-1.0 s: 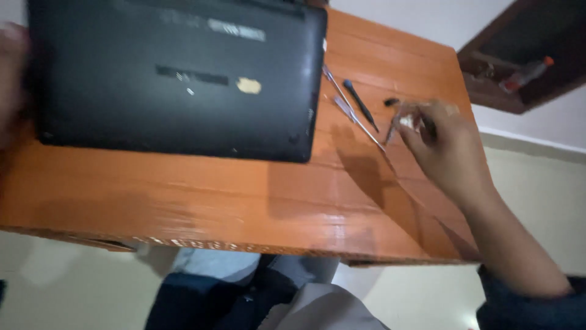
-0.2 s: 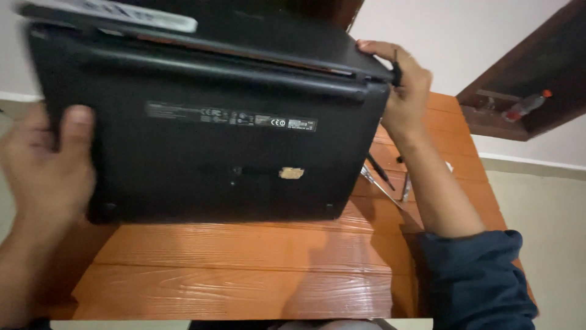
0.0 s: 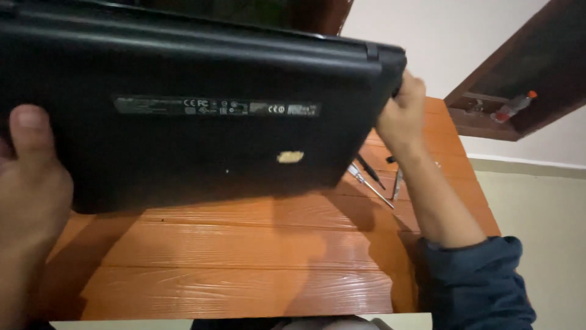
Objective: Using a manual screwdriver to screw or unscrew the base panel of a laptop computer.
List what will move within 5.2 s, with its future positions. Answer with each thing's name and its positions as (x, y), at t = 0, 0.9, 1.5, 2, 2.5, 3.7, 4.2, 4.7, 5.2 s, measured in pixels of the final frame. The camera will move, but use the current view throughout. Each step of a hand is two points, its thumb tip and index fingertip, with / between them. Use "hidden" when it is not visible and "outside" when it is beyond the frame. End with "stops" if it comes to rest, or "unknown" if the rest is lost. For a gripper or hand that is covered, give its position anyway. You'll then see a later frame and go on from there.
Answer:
black laptop: (211, 128) (237, 177) (192, 234) (206, 191) (220, 187) stops
black screwdriver with yellow cap: (408, 76) (444, 128) (426, 117) (397, 131) (528, 188) outside outside outside outside
left hand: (27, 112)/(21, 99) (40, 116)/(27, 108) (46, 111)/outside (49, 109)/(56, 106) unknown
right hand: (373, 79)/(380, 88) (419, 109)/(423, 151) (397, 105)/(397, 137) (372, 127)/(380, 148) (506, 205)/(532, 193) outside (462, 329)/(446, 319) (458, 329)/(442, 318) (434, 321)/(441, 314)

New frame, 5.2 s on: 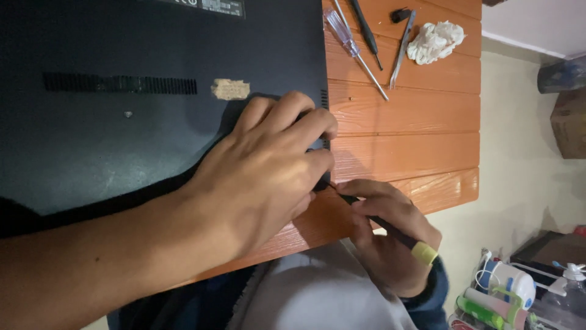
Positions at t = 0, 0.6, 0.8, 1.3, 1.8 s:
left hand: (299, 186)/(305, 180) (321, 178)/(328, 197) (325, 176)/(310, 202) (314, 165)/(315, 183) (265, 171)/(299, 179)
right hand: (355, 215)/(360, 209) (357, 211)/(357, 199) (335, 215)/(357, 199) (353, 212)/(341, 209) (347, 200)/(341, 199)

